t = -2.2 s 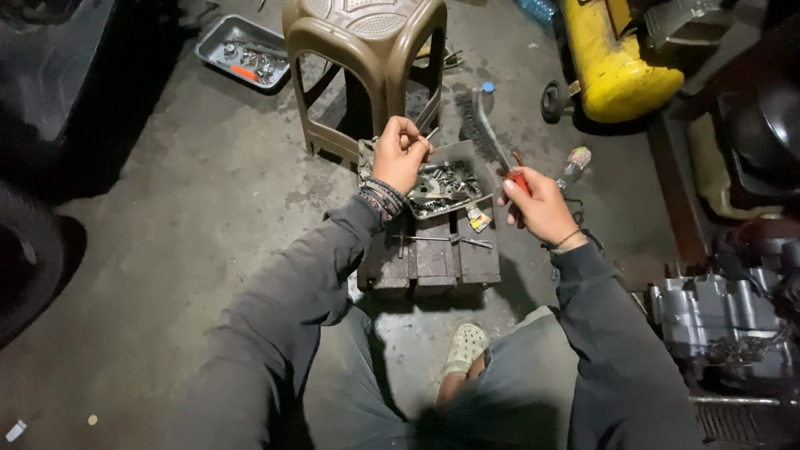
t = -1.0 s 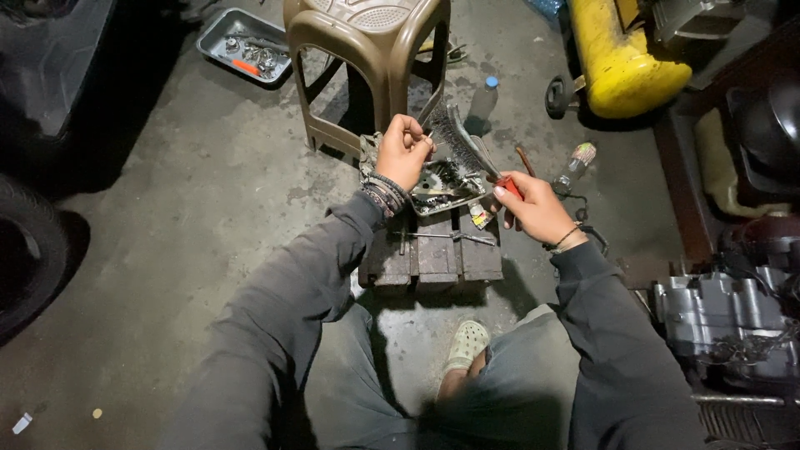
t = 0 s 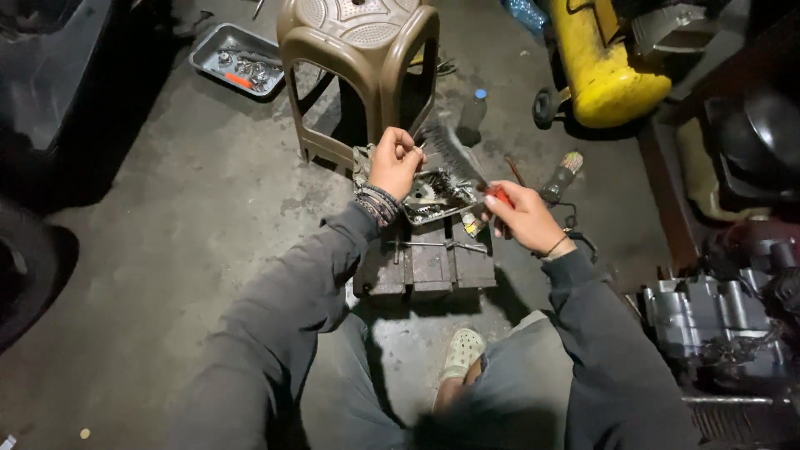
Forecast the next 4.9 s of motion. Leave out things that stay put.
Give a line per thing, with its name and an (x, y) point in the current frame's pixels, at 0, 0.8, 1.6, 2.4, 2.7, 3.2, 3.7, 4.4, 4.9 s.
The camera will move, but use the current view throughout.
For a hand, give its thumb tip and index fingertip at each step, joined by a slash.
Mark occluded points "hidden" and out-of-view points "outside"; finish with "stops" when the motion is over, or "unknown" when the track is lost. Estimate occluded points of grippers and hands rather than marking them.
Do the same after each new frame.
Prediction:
wire brush with red handle: (470, 167) (484, 152) (481, 157) (478, 166) stops
left hand: (418, 150)/(413, 142) (421, 148)/(415, 141) (424, 160)/(419, 148) (422, 166)/(419, 157) stops

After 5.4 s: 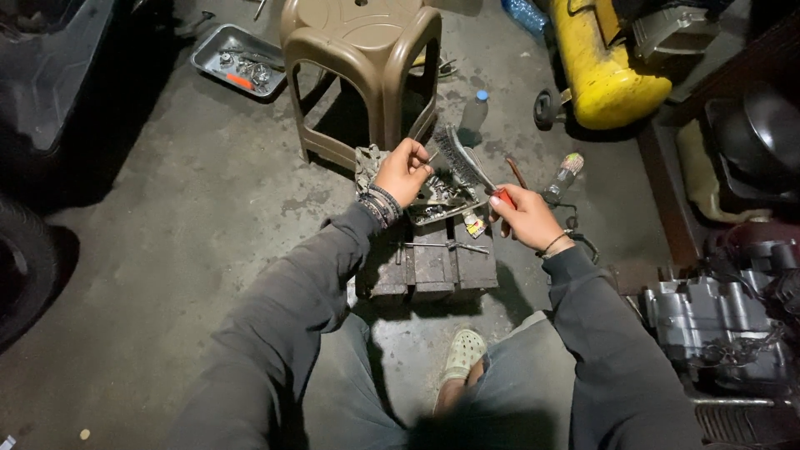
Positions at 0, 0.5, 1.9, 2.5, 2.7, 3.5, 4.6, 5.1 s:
wire brush with red handle: (475, 169) (476, 168) (496, 154) (470, 163) (483, 154) (474, 158) (482, 163) (480, 163)
thin metal bolt: (431, 157) (431, 158) (431, 157) (427, 135) (420, 132) (428, 138) (432, 152) (432, 151)
left hand: (426, 167)/(426, 158) (427, 168)/(426, 158) (427, 167)/(426, 157) (418, 139)/(420, 132) (410, 139)/(409, 128) (417, 143)/(417, 134) (422, 158)/(423, 147) (422, 157)/(422, 146)
right hand: (493, 201)/(487, 195) (496, 200)/(493, 193) (503, 191)/(514, 181) (477, 188)/(479, 195) (484, 188)/(486, 201) (468, 188)/(473, 204) (486, 195)/(497, 208) (486, 194)/(494, 207)

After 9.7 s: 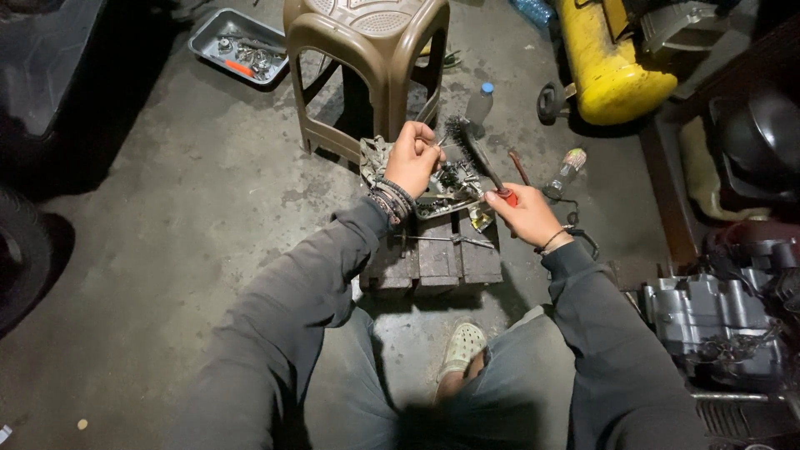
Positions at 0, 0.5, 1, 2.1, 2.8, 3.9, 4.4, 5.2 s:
wire brush with red handle: (482, 161) (482, 162) (482, 161) (481, 161) (484, 164) (480, 166) (499, 161) (495, 161)
right hand: (488, 197)/(494, 202) (490, 196)/(494, 200) (490, 196)/(495, 203) (487, 197)/(492, 202) (487, 196)/(492, 202) (484, 199)/(492, 206) (503, 190)/(508, 199) (500, 194)/(505, 201)

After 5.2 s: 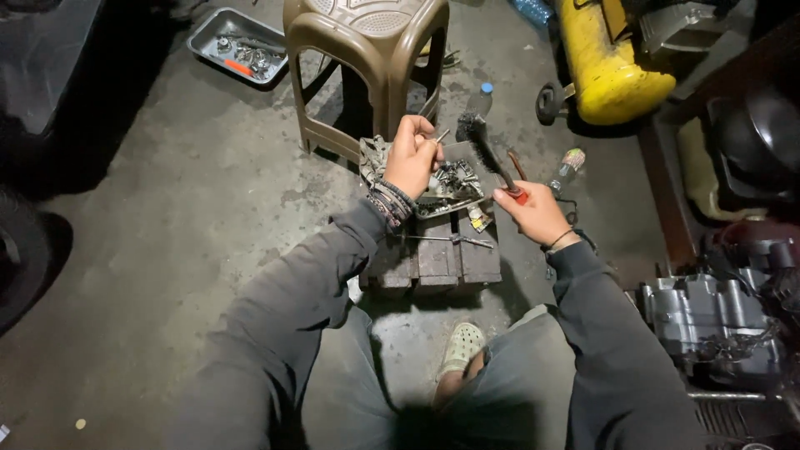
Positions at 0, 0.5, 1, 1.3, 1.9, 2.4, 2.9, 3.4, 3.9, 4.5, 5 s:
right hand: (500, 194)/(505, 201) (493, 200)/(496, 205) (499, 193)/(510, 208) (505, 193)/(516, 206) (499, 188)/(505, 187) (500, 194)/(504, 190) (494, 192)/(498, 194) (504, 190)/(513, 200) (497, 192)/(514, 206) (497, 199)/(509, 208) (484, 202)/(497, 212)

